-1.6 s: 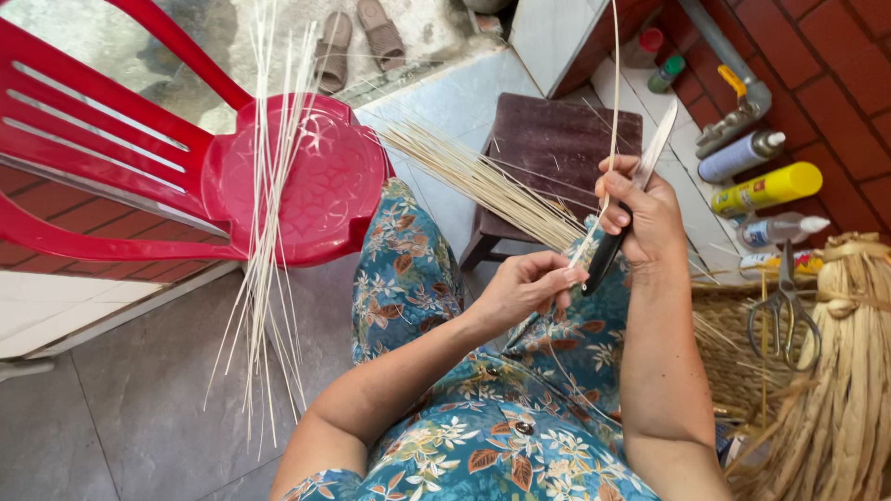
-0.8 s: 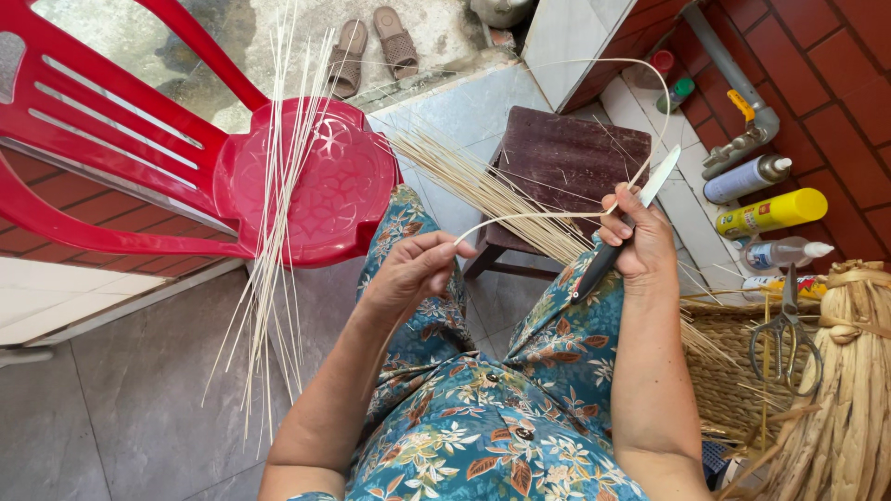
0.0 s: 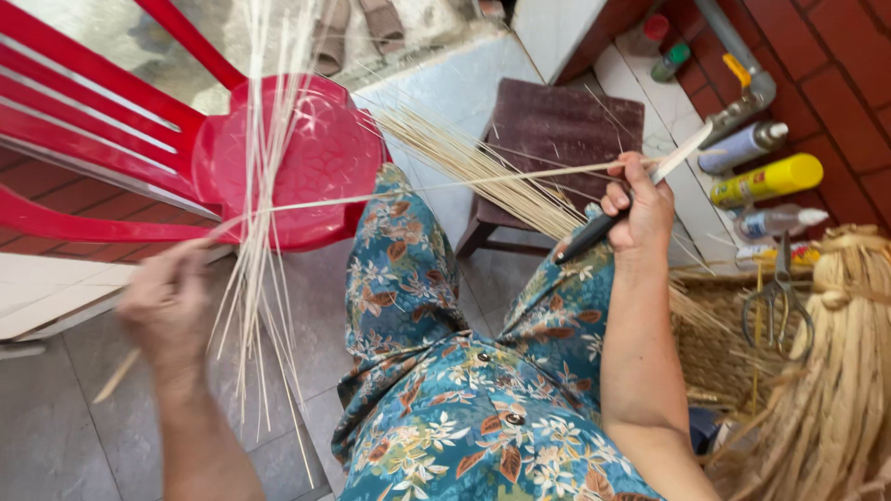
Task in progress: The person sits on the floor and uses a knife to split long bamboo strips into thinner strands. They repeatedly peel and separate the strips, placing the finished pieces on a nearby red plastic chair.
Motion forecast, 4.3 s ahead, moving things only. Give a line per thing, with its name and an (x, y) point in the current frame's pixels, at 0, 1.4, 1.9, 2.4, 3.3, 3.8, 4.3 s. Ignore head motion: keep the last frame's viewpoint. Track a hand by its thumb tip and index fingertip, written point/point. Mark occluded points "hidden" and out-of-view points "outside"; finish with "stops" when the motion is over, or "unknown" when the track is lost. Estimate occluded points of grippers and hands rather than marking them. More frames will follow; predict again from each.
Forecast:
black-handled knife: (629, 198) (566, 250) (479, 281) (485, 301) (648, 249) (625, 259) (617, 259)
long bamboo strip: (445, 186) (504, 276) (443, 295) (470, 295) (518, 335) (510, 337) (505, 335)
right hand: (636, 159)/(630, 162) (548, 227)/(542, 231) (452, 284)/(443, 286) (462, 312)/(456, 304) (688, 211)/(637, 150) (653, 225)/(617, 171) (642, 230)/(610, 177)

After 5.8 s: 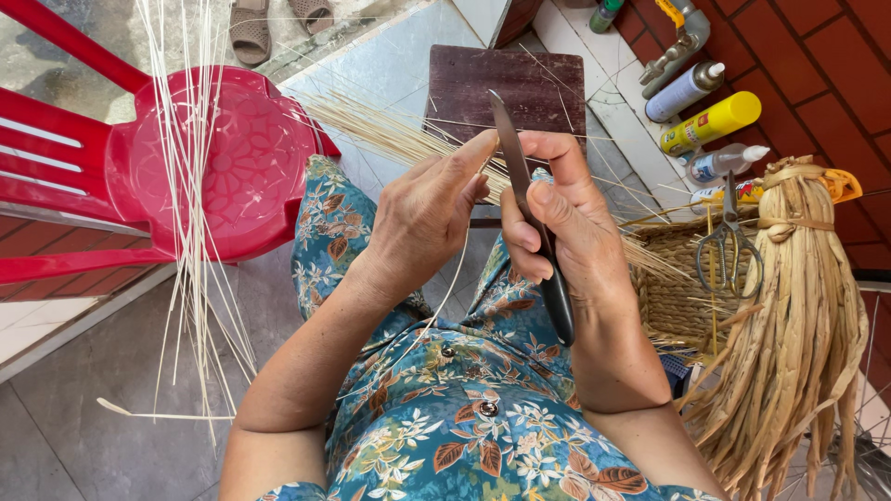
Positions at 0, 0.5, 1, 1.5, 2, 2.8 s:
black-handled knife: (532, 223) (524, 216) (522, 213) (522, 216) (511, 216) (508, 213)
left hand: (482, 183)/(489, 127) (477, 182)/(489, 127) (477, 174)/(484, 120) (477, 181)/(481, 118) stops
right hand: (543, 184)/(514, 145) (533, 174)/(510, 143) (532, 176)/(506, 130) (535, 181)/(508, 126) (522, 186)/(501, 131) (518, 172)/(499, 120)

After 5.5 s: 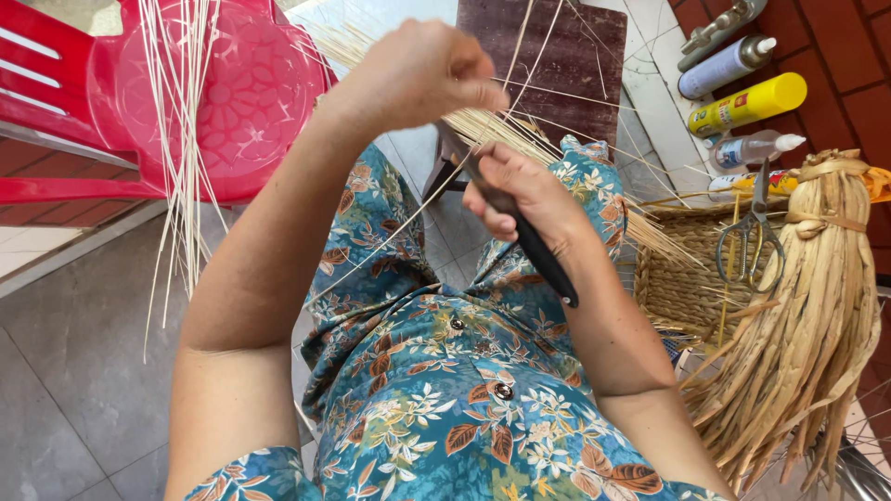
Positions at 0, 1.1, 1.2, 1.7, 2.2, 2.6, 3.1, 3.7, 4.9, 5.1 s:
black-handled knife: (501, 206) (466, 241) (481, 223) (487, 216) (496, 220) (516, 209) stops
long bamboo strip: (425, 206) (420, 211) (433, 193) (437, 190) (434, 206) (449, 209) stops
thin bamboo strand: (521, 39) (495, 62) (493, 64) (487, 62) (515, 41) (527, 47) (521, 54) (528, 41) (522, 29) (522, 31)
left hand: (488, 94)/(471, 78) (492, 60)/(476, 41) (484, 122)/(466, 92) (417, 98)/(402, 60) (263, 198)/(235, 175) (135, 209)/(109, 191) (241, 232)/(137, 198) (133, 171)/(124, 157) (82, 88)/(72, 96) (134, 120)/(132, 125)
right hand: (487, 159)/(471, 162) (438, 198)/(429, 206) (459, 176)/(441, 179) (468, 167)/(451, 171) (474, 170)/(457, 180) (503, 163)/(474, 167) stops

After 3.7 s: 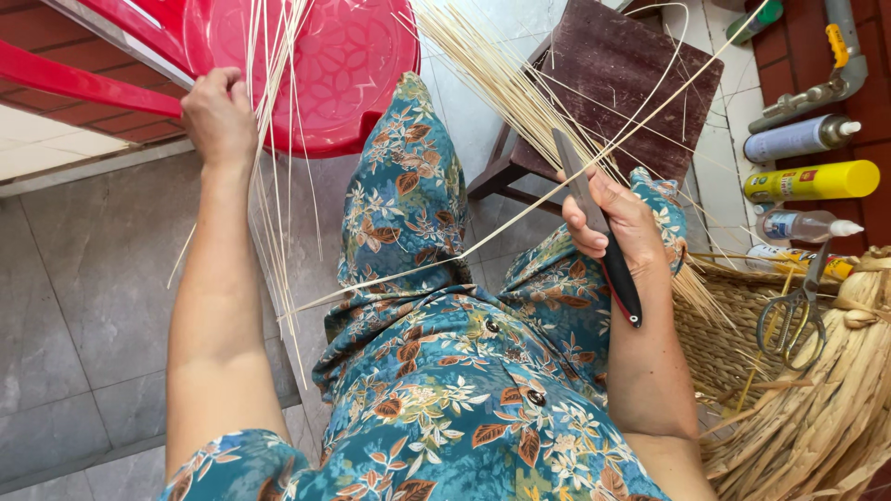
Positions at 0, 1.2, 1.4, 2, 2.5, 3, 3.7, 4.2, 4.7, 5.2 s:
black-handled knife: (597, 225) (595, 216) (594, 221) (594, 221) (593, 218) (591, 217) (594, 220) (590, 212) (583, 218) (561, 232)
long bamboo strip: (532, 207) (533, 199) (535, 202) (539, 201) (533, 203) (533, 201) (536, 202) (544, 181) (565, 160) (567, 151)
thin bamboo strand: (671, 63) (670, 49) (668, 52) (670, 44) (667, 39) (663, 39) (671, 48) (644, 66) (674, 60) (601, 91)
left hand: (236, 85)/(232, 69) outside (245, 38)/(241, 42) (242, 24)/(249, 27) outside outside outside (593, 138)/(579, 114) (647, 92)/(632, 100) unknown
right hand: (599, 176)/(564, 171) (598, 171)/(567, 168) (599, 172)/(566, 171) (600, 173)/(569, 172) (597, 174)/(567, 171) (595, 171)/(565, 169) (599, 172)/(568, 169) (595, 159)/(565, 162) (578, 173)/(547, 174) (554, 188)/(522, 195)

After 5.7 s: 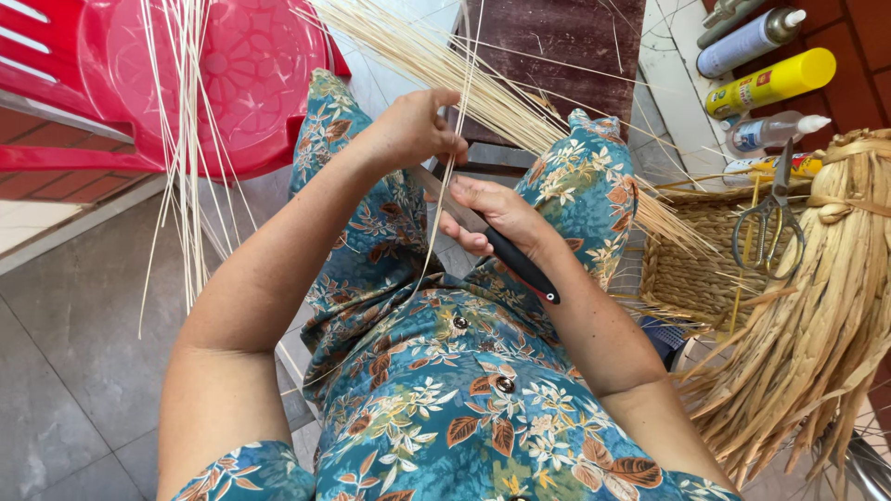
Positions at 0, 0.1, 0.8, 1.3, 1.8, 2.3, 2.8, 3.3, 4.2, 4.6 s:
black-handled knife: (480, 228) (474, 230) (451, 271) (483, 240) (477, 241) (458, 289) (550, 263) (510, 163) (880, 78) outside
long bamboo strip: (451, 164) (450, 140) (442, 117) (476, 139) (482, 110) (471, 47) (448, 100) (475, 147) (422, 152) (419, 154)
thin bamboo strand: (466, 49) hidden hidden hidden hidden hidden hidden (466, 50) (763, 137) outside
left hand: (460, 144)/(458, 101) (466, 113)/(467, 104) outside/(472, 17) (481, 125)/(472, 135) (494, 108)/(492, 120) (483, 18)/(486, 23) (451, 108)/(448, 105) (474, 155)/(471, 159) (419, 132)/(425, 130) (416, 140)/(425, 123)
right hand: (458, 182)/(434, 197) (454, 184)/(429, 199) (423, 232)/(411, 252) (462, 198)/(446, 206) (455, 200)/(432, 210) (430, 257)/(422, 272) (521, 229)/(505, 221) (481, 123)/(482, 133) outside outside

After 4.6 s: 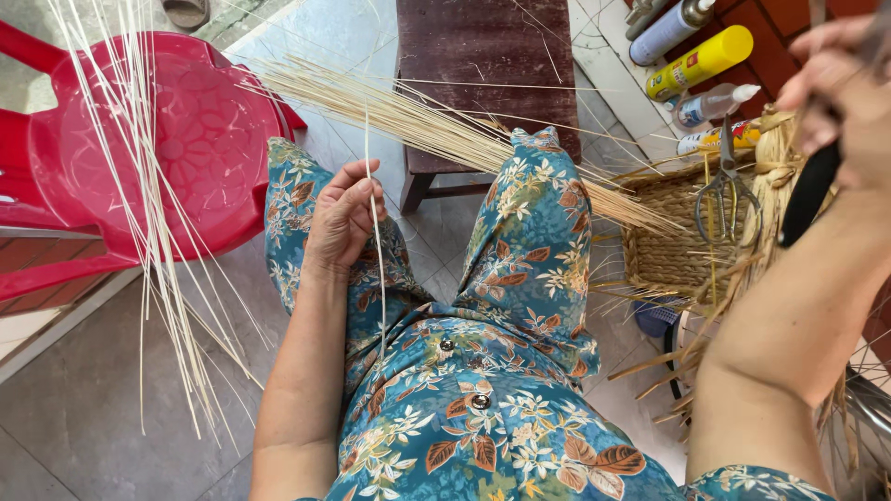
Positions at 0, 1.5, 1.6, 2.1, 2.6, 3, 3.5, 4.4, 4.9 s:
black-handled knife: (849, 118) (488, 249) (501, 249) (777, 359) (647, 243) (573, 208) (796, 251) (725, 93) (515, 44)
long bamboo strip: (372, 195) (451, 177) (443, 162) (501, 162) (510, 140) (542, 146) (603, 87) (452, 163) (373, 195)
left hand: (366, 183)/(372, 164) (447, 153)/(442, 115) (437, 139)/(432, 105) (378, 43)/(380, 25) (421, 69)/(417, 59) (463, 94)/(467, 92) outside/(350, 4) (168, 171)/(162, 168) (149, 272)/(147, 271)
right hand: (812, 76)/(803, 76) (458, 244)/(446, 246) (474, 247)/(463, 256) (747, 368)/(719, 377) (654, 201)/(624, 195) (562, 166)/(553, 143) (868, 234)/(844, 218) (774, 19)/(735, 49) outside

